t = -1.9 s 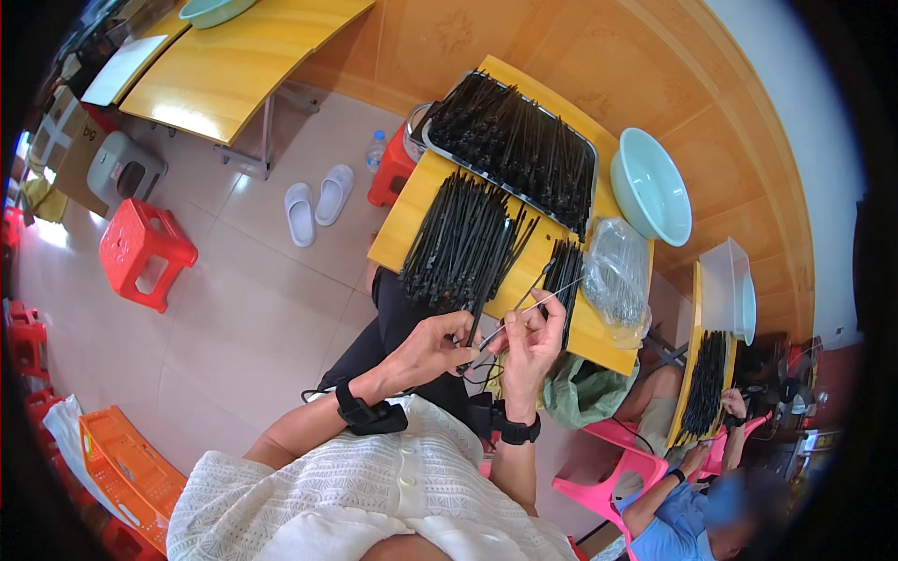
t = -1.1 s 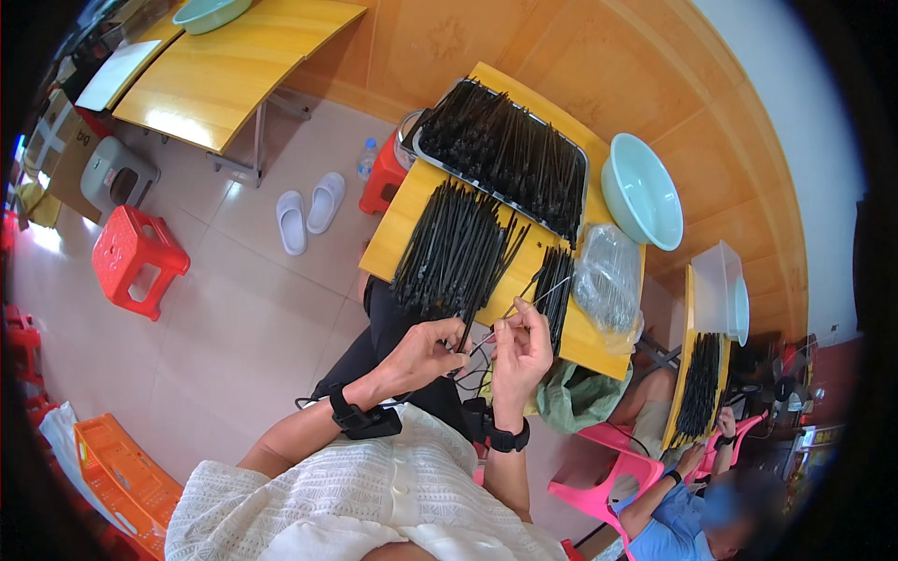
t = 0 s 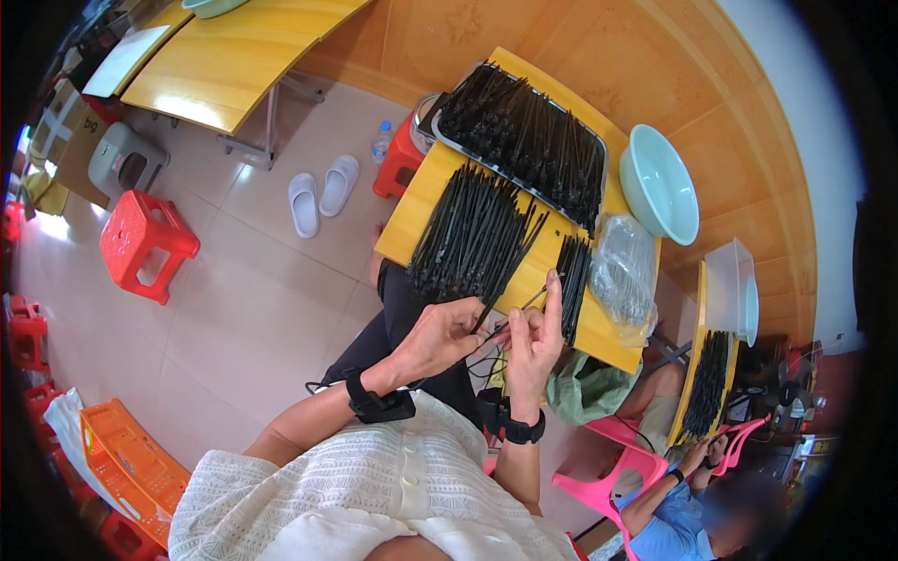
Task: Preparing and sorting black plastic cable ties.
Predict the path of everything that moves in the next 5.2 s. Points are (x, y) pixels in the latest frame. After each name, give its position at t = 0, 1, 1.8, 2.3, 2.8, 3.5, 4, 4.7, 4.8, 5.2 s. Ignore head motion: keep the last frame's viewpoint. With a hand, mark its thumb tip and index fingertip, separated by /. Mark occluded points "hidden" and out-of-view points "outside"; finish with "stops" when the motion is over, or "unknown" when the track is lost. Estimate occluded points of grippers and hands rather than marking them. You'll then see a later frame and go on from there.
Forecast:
black hinged rib stick: (490, 309) (566, 289) hidden hidden hidden hidden hidden hidden hidden hidden
black hinged rib stick: hidden hidden (525, 247) (529, 255) (536, 267) (546, 289) (534, 277) (525, 273) (523, 271) (518, 270)
left hand: (479, 337)/(481, 333) (507, 339)/(506, 309) (482, 343)/(483, 335) (482, 344)/(484, 336) (486, 340)/(489, 334) (509, 339)/(509, 344) (501, 335)/(502, 330) (496, 345)/(493, 334) (493, 344)/(490, 333) (491, 343)/(486, 332)
right hand: (514, 313)/(551, 273) (543, 347)/(559, 320) (532, 301)/(544, 285) (529, 273)/(541, 259) (531, 288)/(545, 275) (541, 313)/(542, 295) (526, 324)/(527, 317) (618, 288)/(623, 291) (622, 285)/(625, 289) (627, 299)/(626, 301)

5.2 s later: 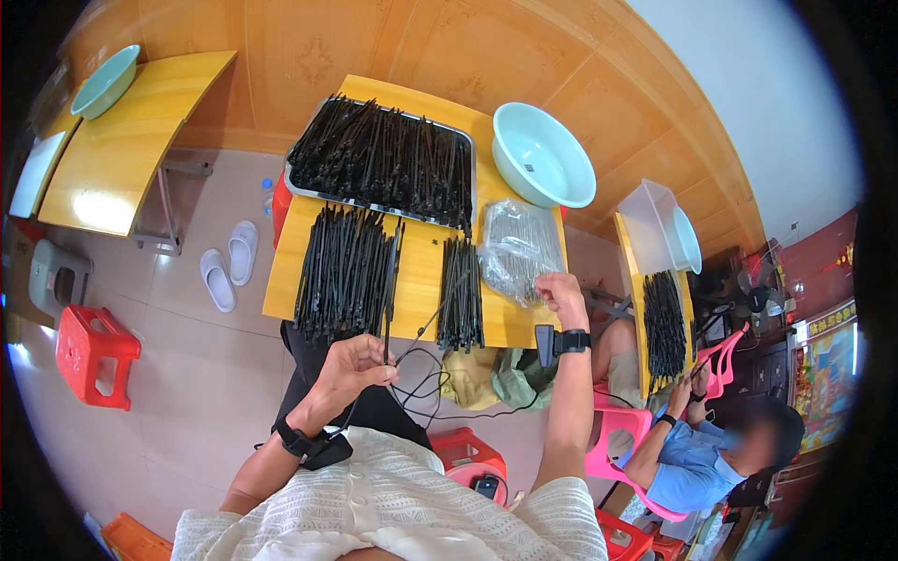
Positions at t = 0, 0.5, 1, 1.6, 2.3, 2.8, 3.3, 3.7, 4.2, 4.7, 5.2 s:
black hinged rib stick: (390, 297) (390, 301) (385, 317) (384, 318) (384, 318) (385, 318) (387, 318) (388, 315) (390, 313) (385, 314) (372, 327)
thin silver wire: hidden (546, 317) (446, 317) (437, 311) (434, 311) (435, 310) (440, 314) (436, 308) (438, 316) (426, 317) (415, 323)
left hand: (393, 371)/(384, 363) (399, 372)/(390, 362) (401, 382)/(388, 369) (400, 385)/(396, 356) (398, 387)/(398, 355) (397, 392)/(396, 360) (400, 389)/(389, 373) (397, 377)/(382, 377) (395, 378)/(387, 377) (391, 381)/(379, 383) (391, 364)/(384, 359)
right hand: (539, 281)/(539, 283) (539, 347)/(539, 345) (434, 338)/(434, 329) (417, 350)/(419, 340) (416, 351)/(419, 341) (415, 349)/(417, 340) (419, 350)/(421, 340) (416, 348)/(416, 332) (418, 337)/(418, 334) (414, 330)/(429, 306) (401, 334)/(418, 306)

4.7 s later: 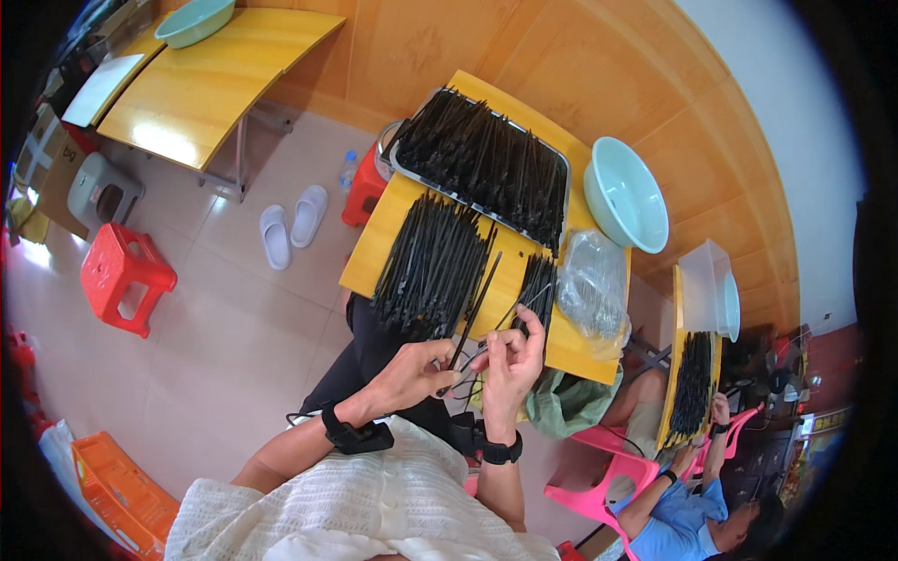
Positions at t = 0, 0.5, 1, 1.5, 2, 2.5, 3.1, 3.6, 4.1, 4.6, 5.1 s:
black hinged rib stick: (474, 311) (459, 321) (455, 323) (458, 323) (473, 299) (535, 305) hidden hidden hidden hidden hidden
thin silver wire: (508, 323) (496, 326) (473, 339) hidden hidden hidden hidden hidden hidden hidden hidden
black hinged rib stick: hidden hidden hidden hidden hidden (481, 271) (485, 274) (491, 305) (494, 300) (495, 308) (484, 309)
left hand: (454, 377)/(443, 377) (460, 361)/(455, 354) (455, 363)/(452, 355) (448, 363)/(448, 355) (459, 346)/(456, 326) (457, 356)/(461, 347) (448, 354)/(451, 348) (461, 351)/(465, 342) (473, 351)/(470, 348) (473, 369)/(475, 361) (469, 368)/(467, 360)
right hand: (495, 333)/(511, 312) (481, 334)/(502, 311) (470, 336)/(492, 308) (463, 336)/(490, 297) (462, 366)/(475, 333) (526, 344)/(533, 323) (474, 310)/(492, 288) (492, 347)/(484, 334) (477, 356)/(488, 343) (502, 347)/(501, 341) (591, 331)/(594, 328)

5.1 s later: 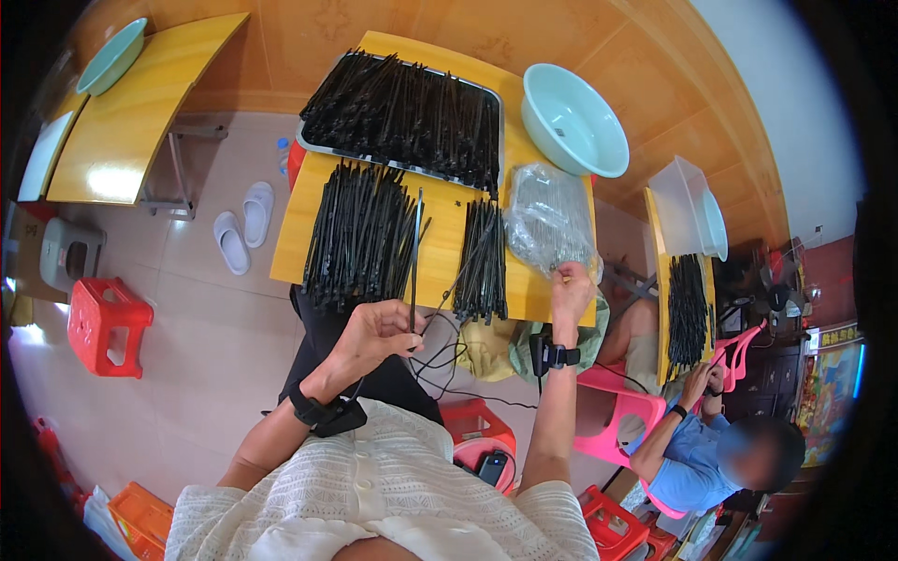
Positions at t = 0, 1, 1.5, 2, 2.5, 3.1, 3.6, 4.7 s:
black hinged rib stick: (414, 273) (405, 268) (407, 274) (389, 280) (396, 279) (414, 282) (407, 272) (386, 275)
thin silver wire: hidden (572, 299) (484, 291) (449, 287) (454, 280) (454, 289) (452, 283) (455, 268)
left hand: (418, 339)/(414, 331) (411, 341)/(406, 333) (418, 346)/(421, 325) (408, 349)/(411, 315) (414, 356)/(415, 315) (411, 362)/(420, 312) (407, 355)/(411, 327) (400, 341)/(384, 342)
right hand: (560, 272)/(562, 268) (573, 322)/(575, 318) (494, 323)/(501, 315) (442, 312)/(447, 304) (424, 332)/(428, 318) (418, 339)/(424, 325) (425, 323)/(428, 320) (435, 290)/(439, 276)

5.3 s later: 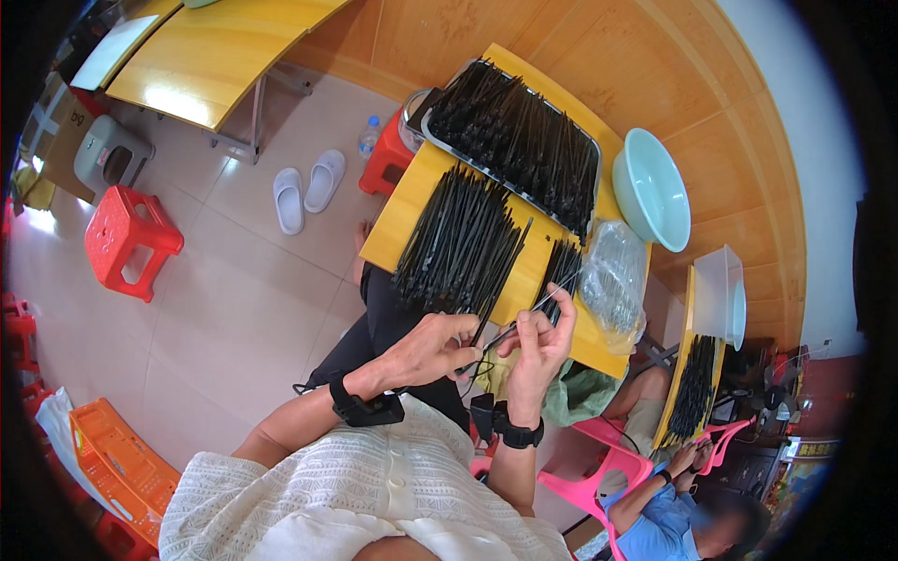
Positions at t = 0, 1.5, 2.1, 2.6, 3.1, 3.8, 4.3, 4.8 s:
black hinged rib stick: (492, 302) (473, 304) (504, 293) (566, 294) hidden hidden hidden hidden
thin silver wire: (530, 311) (499, 321) hidden hidden hidden hidden hidden hidden
black hinged rib stick: hidden hidden hidden hidden (491, 288) (523, 303) (497, 309) (480, 292)
left hand: (476, 354)/(459, 350) (472, 343)/(473, 333) (486, 345)/(489, 303) (481, 348)/(484, 334) (460, 333)/(463, 325) (464, 331)/(470, 330) (485, 353)/(496, 358) (462, 333)/(465, 330)
right hand: (525, 312)/(550, 289) (509, 319)/(549, 285) (482, 354)/(504, 319) (547, 337)/(565, 319) (485, 320)/(504, 311) (522, 336)/(530, 326) (487, 368)/(502, 360) (569, 340)/(567, 339)

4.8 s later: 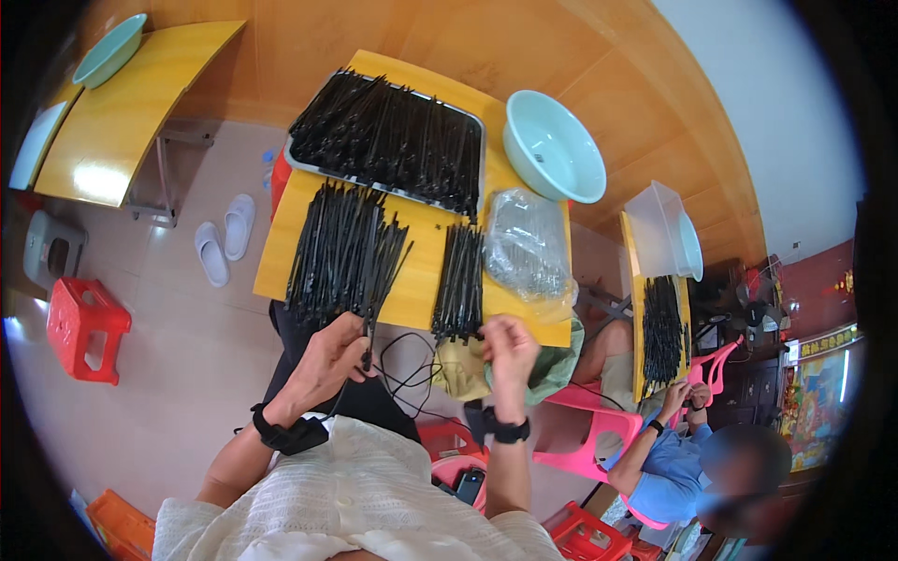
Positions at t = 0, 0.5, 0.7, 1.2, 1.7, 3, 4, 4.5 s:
thin silver wire: hidden hidden hidden (541, 286) (556, 312) (427, 300) (426, 313) (431, 307)
left hand: (367, 342)/(371, 338) (371, 350)/(373, 335) (370, 351)/(370, 338) (364, 359)/(363, 343) (370, 363)/(367, 341) (379, 371)/(381, 321) (377, 376)/(381, 328) (381, 372)/(375, 355)
right hand: (491, 323)/(489, 322) (535, 269)/(541, 272) (539, 271)/(542, 275) (550, 303)/(548, 301) (558, 335)/(556, 338) (406, 335)/(407, 329) stops

